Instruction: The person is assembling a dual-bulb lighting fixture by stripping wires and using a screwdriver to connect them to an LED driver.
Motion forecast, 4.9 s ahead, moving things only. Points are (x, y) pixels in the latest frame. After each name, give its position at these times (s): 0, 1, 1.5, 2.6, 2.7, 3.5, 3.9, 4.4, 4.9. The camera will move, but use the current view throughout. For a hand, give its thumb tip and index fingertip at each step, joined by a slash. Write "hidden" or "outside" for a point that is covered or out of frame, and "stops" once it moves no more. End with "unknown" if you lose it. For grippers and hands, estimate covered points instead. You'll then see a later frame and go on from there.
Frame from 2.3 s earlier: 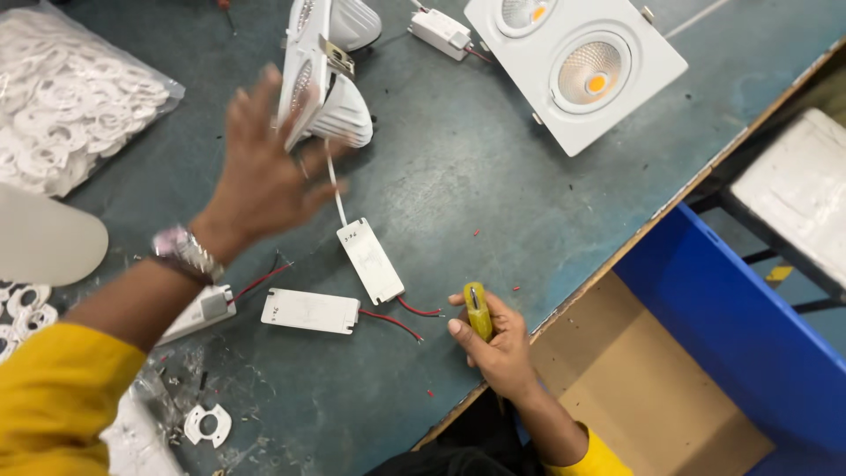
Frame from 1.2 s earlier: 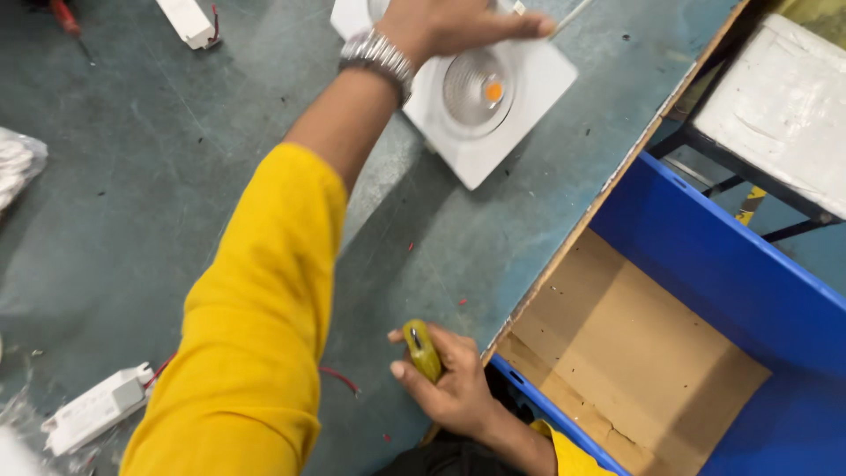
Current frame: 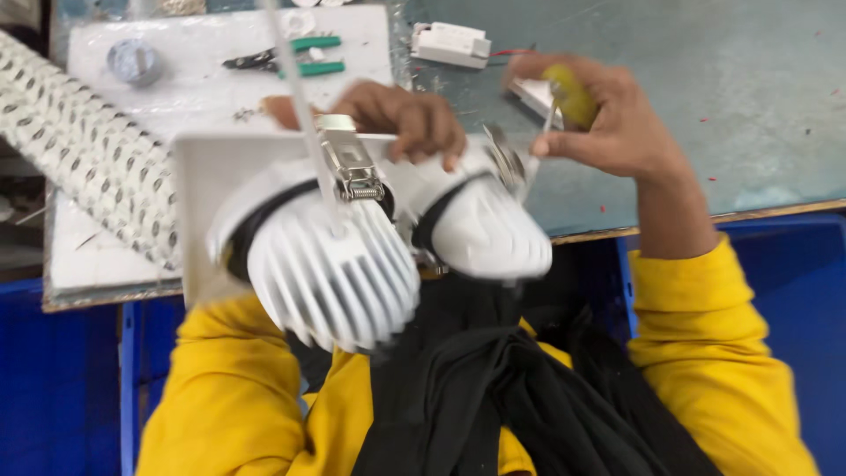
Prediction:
white dual-bulb light fixture: (364, 225) (412, 165) (372, 130) (342, 123) stops
yellow-handled screwdriver: (571, 98) (508, 200) (455, 188) (585, 140) (599, 136) (524, 80) stops
left hand: (266, 100)/(395, 169) (354, 123)/(337, 101) (364, 37)/(335, 40) (497, 74)/(498, 72) (488, 74)/(490, 72) (470, 169)/(476, 159) (470, 163)/(476, 160) (482, 167)/(477, 166) (483, 165)/(478, 166)
right hand: (531, 157)/(521, 71) (483, 212)/(485, 214) (416, 175)/(419, 178) (552, 167)/(552, 147) (562, 163)/(568, 137) (486, 179)/(488, 127) (499, 170)/(494, 131) (502, 158)/(500, 130) (535, 149)/(537, 100)

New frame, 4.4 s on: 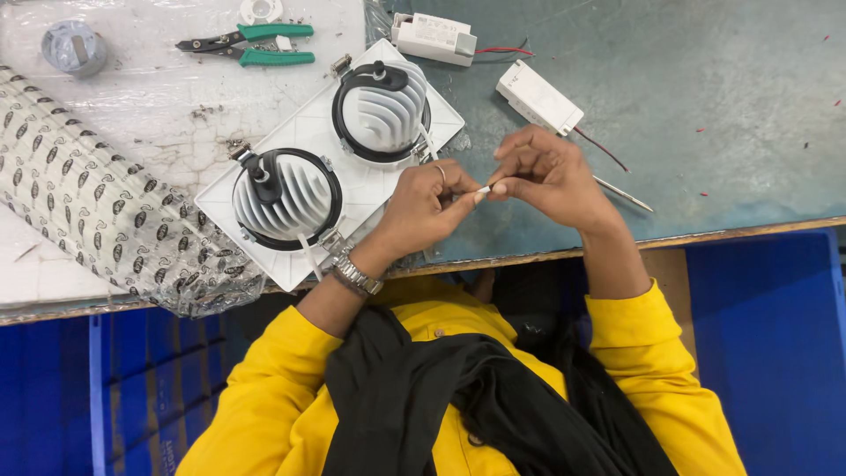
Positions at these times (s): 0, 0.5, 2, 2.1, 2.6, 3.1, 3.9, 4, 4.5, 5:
left hand: (480, 198)/(474, 195) (480, 195)/(474, 194) (469, 171)/(469, 176) (469, 171)/(467, 177) (471, 175)/(466, 185) (487, 184)/(482, 184) (482, 193)/(472, 196) (483, 193)/(471, 197) (483, 205)/(479, 194) (482, 204)/(473, 203)
right hand: (499, 186)/(499, 156) (535, 180)/(539, 124) (480, 172)/(521, 176) (478, 172)/(512, 182) (485, 172)/(494, 164) (504, 188)/(511, 184) (500, 191)/(510, 190) (500, 184)/(505, 189) (526, 193)/(525, 199) (493, 198)/(504, 187)

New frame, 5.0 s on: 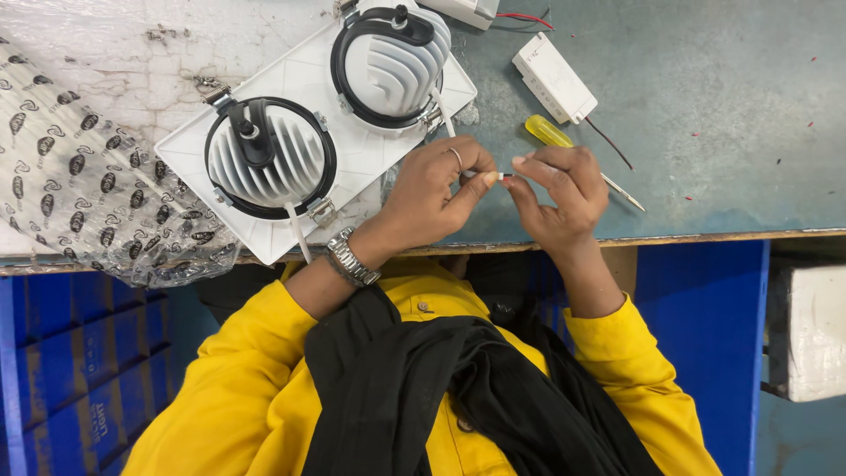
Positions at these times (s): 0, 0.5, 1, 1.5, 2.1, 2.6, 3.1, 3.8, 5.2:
white LED driver: (554, 78) (554, 78) (554, 78) (554, 78) (554, 78) (554, 78) (554, 78) (554, 78) (595, 132)
left hand: (493, 180)/(484, 177) (477, 202)/(469, 193) (473, 205)/(471, 193) (478, 187)/(469, 184) (479, 199)/(476, 190) (485, 188)/(472, 188) (477, 201)/(490, 188) (482, 188)/(475, 183) (464, 190)/(461, 177)
right hand: (501, 174)/(520, 163) (501, 199)/(501, 191) (522, 197)/(519, 208) (491, 192)/(509, 185) (525, 195)/(527, 197) (513, 184)/(507, 186) (510, 199)/(514, 191) (529, 192)/(534, 182) (583, 172)/(589, 109)

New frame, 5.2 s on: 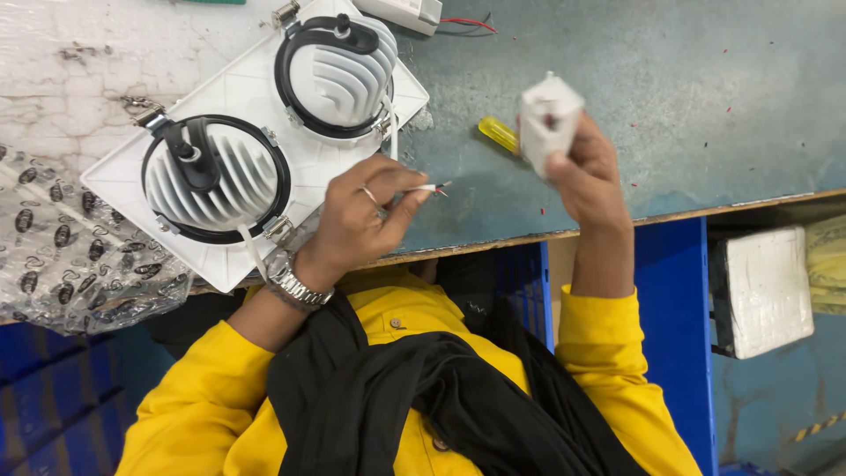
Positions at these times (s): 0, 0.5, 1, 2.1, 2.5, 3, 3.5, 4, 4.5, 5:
white LED driver: (550, 122) (502, 187) (469, 184) (475, 184) stops
left hand: (425, 193)/(420, 180) (437, 206)/(439, 193) (435, 197)/(431, 190) (434, 195)/(428, 191) (432, 194)/(424, 192) (432, 199)/(426, 197) (433, 201)/(428, 194) (436, 192)/(431, 182) (435, 183)/(428, 181) (438, 189)/(433, 186)
right hand: (542, 164)/(542, 99) (504, 209)/(495, 170) (480, 209)/(474, 159) (476, 210)/(472, 168) (476, 211)/(473, 168) (476, 211)/(475, 170) (477, 211)/(474, 169) (477, 211)/(474, 170) (466, 190)/(474, 163) (481, 170)/(484, 147)

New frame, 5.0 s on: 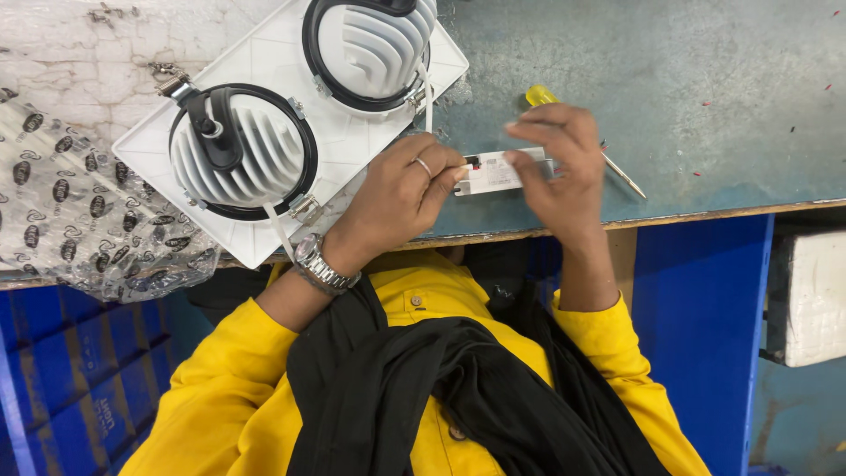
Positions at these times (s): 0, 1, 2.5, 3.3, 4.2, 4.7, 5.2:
yellow-handled screwdriver: (575, 130) (589, 151) (511, 149) (570, 138) (585, 179) (565, 155) (564, 167)
right hand: (510, 154)/(515, 130) (529, 152)/(560, 102) (468, 153)/(485, 106) (568, 136)/(588, 73) (578, 182)/(732, 135) (552, 163)/(672, 147) (564, 169)/(702, 149)

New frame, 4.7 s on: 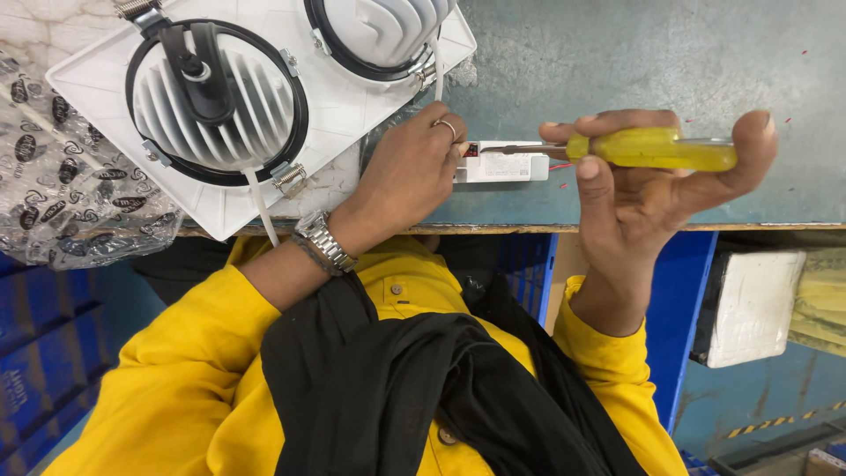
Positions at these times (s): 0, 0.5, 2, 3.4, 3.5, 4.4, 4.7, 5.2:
yellow-handled screwdriver: (608, 149) (607, 162) (590, 160) (560, 153) (560, 153) stops
white LED driver: (505, 163) (505, 163) (505, 163) (495, 175) stops
left hand: (460, 146)/(456, 146) (456, 150)/(456, 143) (457, 150)/(458, 148) (444, 173)/(460, 161) (442, 175)/(460, 159) (457, 185)/(462, 164) (447, 184)/(466, 164) (452, 181)/(460, 169)
right hand: (578, 157)/(729, 154) (591, 165)/(764, 159) (571, 152)/(676, 129) (568, 119)/(628, 72) (569, 121)/(628, 74) (567, 124)/(632, 75) stops

